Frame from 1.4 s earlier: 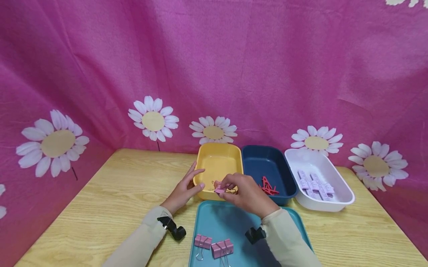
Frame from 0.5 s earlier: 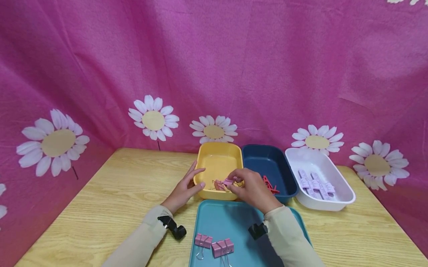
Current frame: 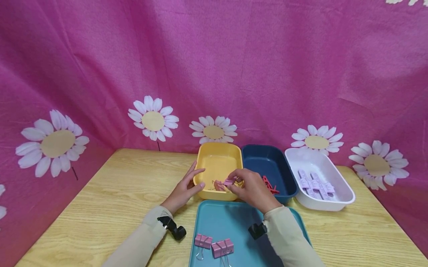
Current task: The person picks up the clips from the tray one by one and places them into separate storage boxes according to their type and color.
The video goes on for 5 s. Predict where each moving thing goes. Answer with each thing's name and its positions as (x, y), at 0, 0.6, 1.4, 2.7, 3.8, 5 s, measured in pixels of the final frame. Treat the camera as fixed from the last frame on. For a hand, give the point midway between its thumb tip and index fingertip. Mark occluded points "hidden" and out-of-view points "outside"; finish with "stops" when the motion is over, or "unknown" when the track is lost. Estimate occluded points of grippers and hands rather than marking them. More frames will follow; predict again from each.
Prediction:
right hand: (229, 182) (230, 183) (231, 181) (231, 180) (236, 195) (233, 203)

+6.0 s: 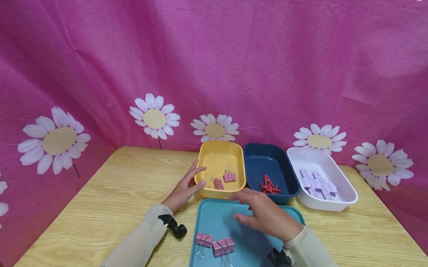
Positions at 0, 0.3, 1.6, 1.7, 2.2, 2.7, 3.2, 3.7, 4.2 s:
right hand: (231, 206) (230, 207) (217, 238) (216, 239) (216, 246) (217, 247) (219, 247) stops

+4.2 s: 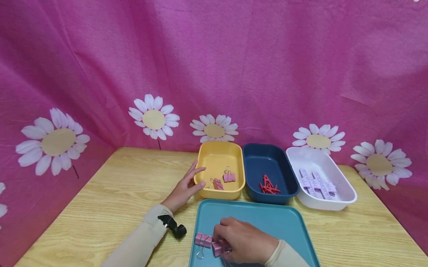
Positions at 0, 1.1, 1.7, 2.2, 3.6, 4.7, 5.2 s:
large pink binder clip: (221, 248) (221, 247) (222, 247) (223, 247) (224, 226) (224, 207) (225, 200)
right hand: (220, 246) (221, 244) (223, 244) (226, 243) (226, 224) (223, 207) (223, 201)

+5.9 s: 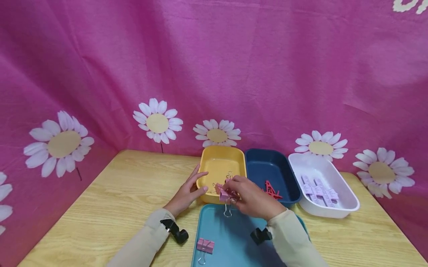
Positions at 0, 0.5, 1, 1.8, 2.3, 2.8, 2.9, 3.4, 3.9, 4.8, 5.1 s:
large pink binder clip: (227, 196) (229, 190) (231, 183) (231, 180) (231, 181) (231, 180) (230, 180) (231, 190) stops
right hand: (226, 195) (229, 189) (231, 183) (233, 177) (232, 176) (232, 175) (232, 175) (229, 176) (230, 177) (227, 189) (224, 196)

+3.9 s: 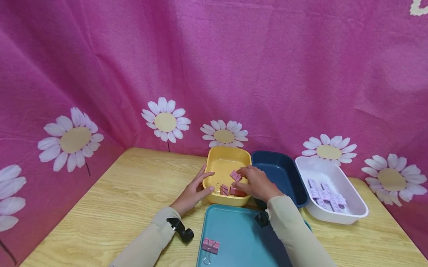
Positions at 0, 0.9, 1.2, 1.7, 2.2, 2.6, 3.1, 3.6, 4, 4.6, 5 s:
right hand: (236, 178) (233, 190) (230, 197) (227, 202) (223, 210) (218, 220) (212, 237) (209, 244) stops

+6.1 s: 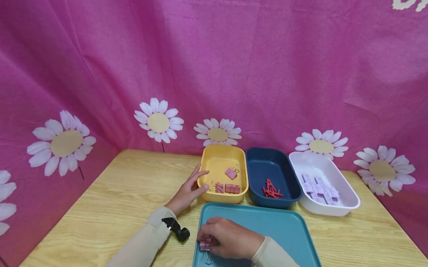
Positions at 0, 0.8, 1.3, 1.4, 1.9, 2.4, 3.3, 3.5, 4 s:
pink binder clip: (207, 245) (208, 237) (210, 233) (211, 232) (213, 228) (217, 219) (226, 200) (228, 195) (232, 189)
right hand: (207, 240) (207, 236) (208, 233) (208, 232) (211, 228) (214, 218) (223, 200) (225, 195) (229, 189)

